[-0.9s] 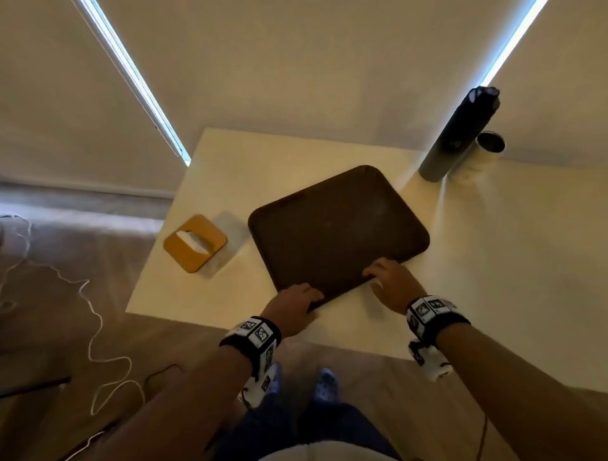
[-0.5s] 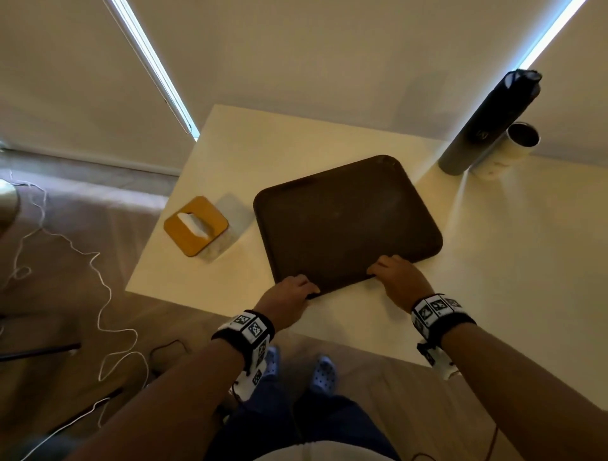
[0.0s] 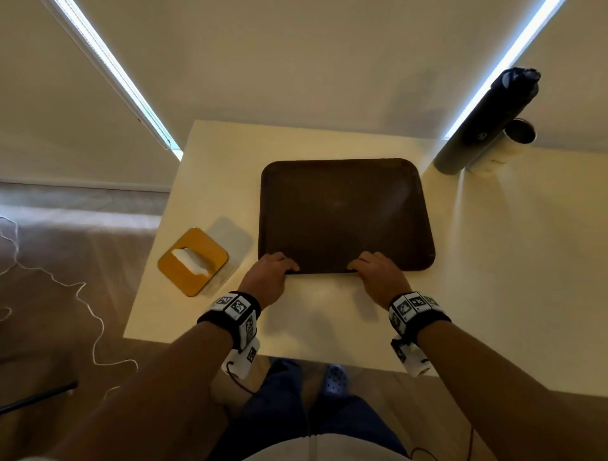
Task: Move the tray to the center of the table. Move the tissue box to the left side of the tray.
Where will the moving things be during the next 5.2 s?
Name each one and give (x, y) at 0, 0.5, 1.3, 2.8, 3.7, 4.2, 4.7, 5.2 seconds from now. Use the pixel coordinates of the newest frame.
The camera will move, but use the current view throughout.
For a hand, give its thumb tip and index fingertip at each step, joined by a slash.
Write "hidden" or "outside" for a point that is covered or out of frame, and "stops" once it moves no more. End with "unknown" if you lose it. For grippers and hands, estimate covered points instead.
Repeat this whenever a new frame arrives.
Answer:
dark brown tray: (345, 215) (343, 191) stops
tissue box with orange wooden lid: (193, 261) (193, 261) (193, 261) (192, 226) (219, 149) (219, 151) (216, 139) (217, 137)
left hand: (281, 273)/(297, 267) (273, 237)/(290, 231) (283, 237)/(286, 223) (175, 263)/(158, 212) (207, 171)/(190, 134) (187, 145)/(186, 137) (184, 148)/(190, 144) (188, 151)/(191, 143)
right hand: (364, 275)/(351, 268) (350, 247)/(341, 239) (338, 243)/(335, 234) (198, 248)/(211, 218) (224, 163)/(240, 143) (210, 178)/(247, 158) (209, 159)/(229, 137) (218, 157)/(233, 136)

